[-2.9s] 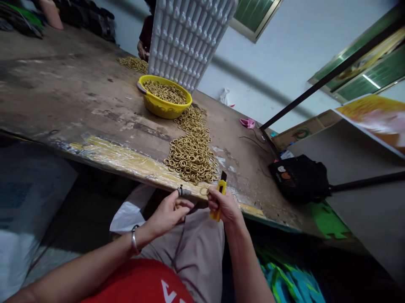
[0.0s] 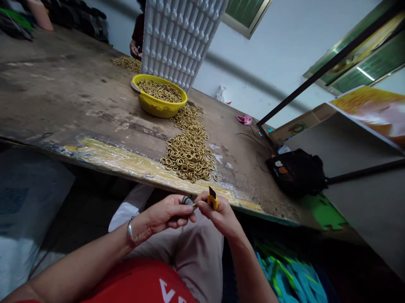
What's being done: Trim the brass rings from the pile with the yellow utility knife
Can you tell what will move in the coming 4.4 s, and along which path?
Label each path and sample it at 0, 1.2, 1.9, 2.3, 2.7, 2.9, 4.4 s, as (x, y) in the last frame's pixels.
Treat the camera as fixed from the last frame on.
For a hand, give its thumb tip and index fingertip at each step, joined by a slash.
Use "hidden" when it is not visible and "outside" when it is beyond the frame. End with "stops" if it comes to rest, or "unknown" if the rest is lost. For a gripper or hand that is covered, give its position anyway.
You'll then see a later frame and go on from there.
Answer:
yellow utility knife: (213, 201) (202, 211) (219, 176) (209, 195) (206, 209) (200, 213) (227, 180)
brass ring: (195, 206) (195, 203) (186, 198) hidden hidden hidden hidden
left hand: (195, 209)/(192, 215) (197, 208)/(193, 211) (186, 197)/(185, 201) (192, 199)/(192, 201) (192, 208)/(189, 211) (194, 210)/(187, 213) (193, 197)/(187, 202)
right hand: (199, 202)/(198, 208) (208, 215)/(199, 210) (216, 179)/(216, 182) (196, 200)/(202, 208) (198, 207)/(196, 213) (203, 217)/(195, 216) (214, 176)/(214, 181)

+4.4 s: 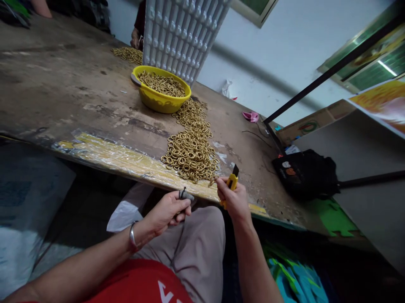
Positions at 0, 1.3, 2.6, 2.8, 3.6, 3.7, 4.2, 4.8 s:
yellow utility knife: (232, 183) (215, 204) (203, 210) (229, 201) (216, 216) (215, 216) (217, 218) (200, 220)
brass ring: (213, 182) (193, 208) (196, 203) (197, 215) hidden hidden hidden hidden
left hand: (194, 201)/(187, 206) (192, 198)/(187, 204) (196, 212)/(194, 217) (195, 220)/(188, 225) (191, 207)/(190, 207) (193, 208)/(187, 211) (192, 216)/(191, 218) (192, 213)/(186, 216)
right hand: (217, 179)/(217, 183) (199, 202)/(200, 211) (209, 211)/(202, 205) (219, 197)/(217, 203) (200, 210)/(194, 210) (200, 210)/(194, 210) (201, 213)/(198, 213) (205, 224)/(195, 216)

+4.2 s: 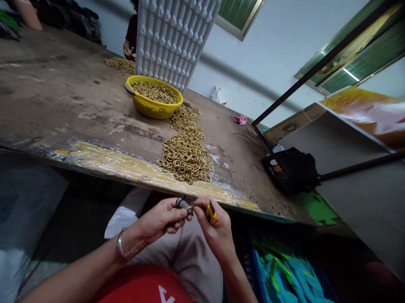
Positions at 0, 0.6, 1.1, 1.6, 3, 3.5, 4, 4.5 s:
yellow utility knife: (212, 213) (197, 218) (197, 216) (213, 198) (204, 210) (194, 219) (193, 216) (194, 212)
left hand: (189, 212)/(189, 215) (189, 210)/(184, 213) (190, 211)/(184, 216) (185, 226)/(179, 228) (189, 208)/(188, 210) (187, 211)/(185, 216) (187, 209)/(185, 214) (186, 208)/(183, 214)
right hand: (198, 209)/(194, 210) (202, 221)/(193, 214) (204, 221)/(193, 212) (216, 204)/(211, 204) (192, 202)/(191, 212) (193, 218)/(186, 217) (198, 221)/(188, 213) (196, 206)/(193, 208)

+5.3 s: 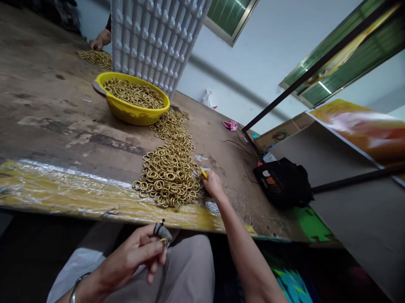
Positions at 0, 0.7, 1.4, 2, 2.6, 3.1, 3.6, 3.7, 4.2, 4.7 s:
yellow utility knife: (204, 174) (198, 237) (180, 277) (192, 217) (189, 227) (182, 240) (175, 252) (182, 233) (181, 210) (184, 246)
brass ring: hidden (171, 245) (168, 264) (156, 270) hidden hidden hidden hidden hidden hidden
brass ring: hidden hidden hidden hidden (170, 233) (162, 249) (165, 243) (163, 257) hidden hidden
left hand: (166, 246)/(165, 250) (167, 245)/(170, 247) (165, 284)/(162, 289) (159, 276)/(149, 295) (162, 246)/(162, 242) (163, 258)/(157, 258) (162, 260)/(157, 264) (160, 272)/(153, 278) (156, 244)/(159, 245) (163, 251)/(166, 251)
right hand: (202, 178)/(201, 177) (177, 241)/(181, 241) (187, 279)/(175, 271) (191, 219)/(189, 219) (175, 228)/(183, 237) (166, 244)/(168, 259) (181, 249)/(175, 252) (193, 241)/(188, 241) (182, 212)/(180, 214) (167, 241)/(168, 245)

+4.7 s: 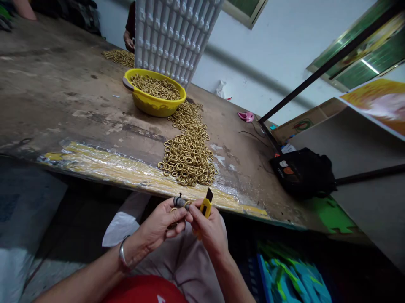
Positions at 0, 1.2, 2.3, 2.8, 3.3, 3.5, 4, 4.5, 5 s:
yellow utility knife: (205, 210) (207, 182) (198, 193) (195, 215) (211, 196) (207, 189) (201, 175) (197, 203) (203, 206)
brass ring: (189, 206) (180, 207) hidden hidden hidden hidden hidden hidden hidden
brass ring: hidden hidden (181, 196) (183, 206) (181, 216) hidden hidden hidden hidden
left hand: (188, 210)/(191, 212) (184, 210)/(178, 215) (181, 200)/(180, 200) (182, 214)/(175, 215) (183, 221)/(176, 223) (179, 203)/(173, 212) (175, 202)/(175, 205) (177, 213)/(181, 211) (179, 217)/(176, 219)
right hand: (191, 204)/(191, 209) (206, 181)/(202, 179) (181, 194)/(184, 205) (199, 217)/(189, 215) (214, 200)/(209, 201) (204, 188)/(201, 190) (195, 174)/(194, 177) (183, 198)/(190, 205) (188, 206)/(193, 218)

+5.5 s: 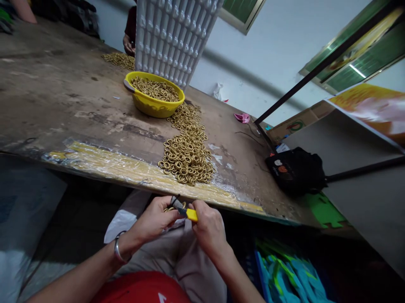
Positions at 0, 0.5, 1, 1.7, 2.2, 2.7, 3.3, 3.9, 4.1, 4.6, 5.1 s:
yellow utility knife: (191, 215) (206, 192) (191, 172) (209, 175) (211, 197) (209, 211) (196, 218) (209, 214) (210, 215) (207, 221) (207, 216)
brass ring: (185, 205) (176, 206) (173, 196) (173, 209) hidden hidden hidden hidden hidden hidden hidden
brass ring: hidden hidden hidden hidden (188, 201) (189, 214) (189, 208) (188, 215) (186, 213) (185, 227) (188, 221)
left hand: (187, 212)/(179, 218) (179, 211)/(169, 219) (175, 197)/(172, 204) (174, 214)/(177, 214) (177, 203)/(174, 208) (190, 217)/(187, 220) (190, 215)/(184, 217) (188, 221)/(180, 220) (185, 221)/(181, 215) (185, 224)/(184, 228) (188, 228)/(183, 232)
right hand: (194, 209)/(192, 215) (208, 194)/(204, 193) (188, 173)/(189, 175) (201, 176)/(202, 178) (194, 198)/(196, 198) (192, 210)/(191, 212) (201, 216)/(193, 212) (192, 211)/(190, 210) (191, 215)/(189, 210) (187, 222)/(188, 218) (188, 218)/(189, 222)

